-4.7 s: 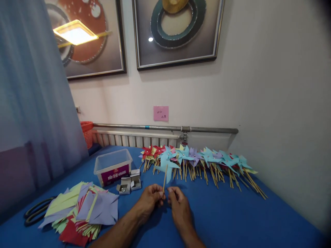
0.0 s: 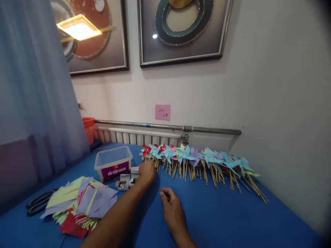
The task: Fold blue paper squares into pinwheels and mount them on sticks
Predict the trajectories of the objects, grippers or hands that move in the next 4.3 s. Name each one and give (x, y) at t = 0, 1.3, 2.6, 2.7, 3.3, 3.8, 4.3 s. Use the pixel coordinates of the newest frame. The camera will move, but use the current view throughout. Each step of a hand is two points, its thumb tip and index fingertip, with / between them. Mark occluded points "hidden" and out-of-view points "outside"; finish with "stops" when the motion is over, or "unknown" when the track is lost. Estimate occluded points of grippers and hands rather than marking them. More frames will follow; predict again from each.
pile of colored paper squares: (82, 205) (79, 201) (79, 201) (79, 201) (80, 200) stops
right hand: (162, 190)/(159, 190) (90, 212)/(93, 196) (100, 195)/(96, 196) (100, 195)/(96, 196) (101, 195)/(97, 196) (100, 196)/(97, 196) (91, 203)/(93, 196)

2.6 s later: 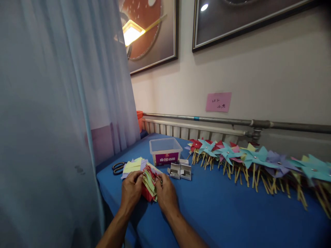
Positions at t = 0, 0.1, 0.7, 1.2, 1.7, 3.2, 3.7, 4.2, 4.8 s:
light blue paper square: hidden hidden hidden hidden hidden (153, 177) (147, 178) (141, 180) (158, 175)
left hand: (142, 174)/(145, 173) (142, 175)/(145, 173) (144, 175)/(147, 175) (145, 177)/(147, 179) (148, 176)/(148, 180) (150, 177)/(150, 183) (149, 180)/(151, 183) (138, 177)/(137, 180) (159, 173)/(160, 174)
right hand: (158, 177)/(154, 177) (158, 177)/(154, 177) (158, 177)/(154, 177) (158, 178)/(154, 177) (152, 182)/(152, 176) (159, 175)/(156, 178) (159, 185)/(153, 175) (163, 179)/(155, 171) (174, 183)/(167, 179)

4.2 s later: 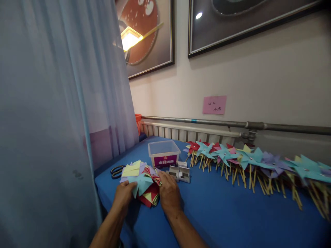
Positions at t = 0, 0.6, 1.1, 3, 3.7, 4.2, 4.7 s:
light blue paper square: (141, 184) (157, 178) (221, 183) (230, 202) (228, 203) (232, 203) (233, 198)
left hand: (137, 181)/(136, 184) (158, 176)/(159, 177) (222, 186)/(218, 189) (224, 190)/(214, 189) (214, 190)/(215, 193) (216, 192)/(224, 196) (216, 186)/(218, 190)
right hand: (162, 182)/(154, 174) (173, 185)/(166, 182) (248, 196)/(244, 198) unknown

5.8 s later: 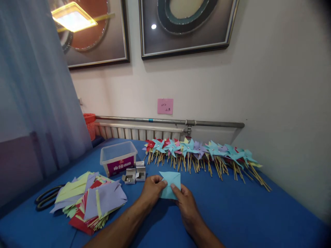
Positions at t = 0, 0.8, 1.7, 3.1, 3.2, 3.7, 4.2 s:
light blue paper square: (170, 185) (170, 186) (168, 189) (172, 191) (173, 192) (173, 193) (169, 186)
left hand: (170, 181)/(163, 185) (170, 182)/(164, 186) (172, 186)/(164, 188) (174, 190)/(166, 192) (174, 190)/(167, 192) (175, 190)/(167, 193) (170, 183)/(164, 186)
right hand: (170, 182)/(166, 183) (170, 182)/(168, 180) (170, 186)/(167, 183) (174, 189)/(171, 183) (174, 191)/(171, 184) (173, 191)/(171, 184) (174, 180)/(171, 182)

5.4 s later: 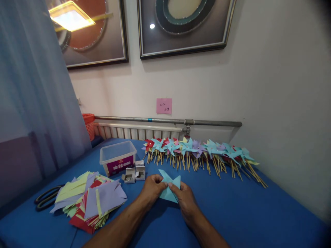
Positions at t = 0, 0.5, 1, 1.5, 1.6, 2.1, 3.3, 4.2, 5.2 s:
left hand: (171, 183)/(162, 185) (161, 172)/(159, 174) (160, 182)/(170, 179) (166, 177)/(163, 182) (169, 181)/(163, 184) (170, 182)/(162, 185) (167, 180)/(158, 183) (170, 182)/(161, 185) (164, 179)/(161, 171)
right hand: (168, 181)/(167, 184) (169, 181)/(167, 184) (166, 183)/(166, 187) (170, 179)/(168, 182) (169, 179)/(168, 183) (168, 181)/(167, 185) (168, 182)/(168, 181) (168, 181)/(172, 170) (168, 187)/(168, 175)

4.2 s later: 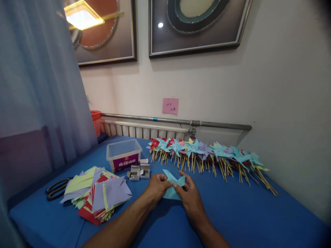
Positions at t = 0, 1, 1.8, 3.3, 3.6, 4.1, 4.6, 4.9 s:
light blue paper square: (173, 185) (172, 191) (171, 195) (172, 187) stops
left hand: (176, 182)/(166, 184) (170, 179)/(167, 171) (171, 183)/(171, 183) (173, 185)/(168, 184) (174, 186)/(169, 185) (174, 184)/(168, 186) (175, 188)/(169, 187) (175, 188)/(169, 187)
right hand: (173, 181)/(177, 171) (173, 187)/(173, 176) (172, 192)/(171, 182) (173, 182)/(176, 178) stops

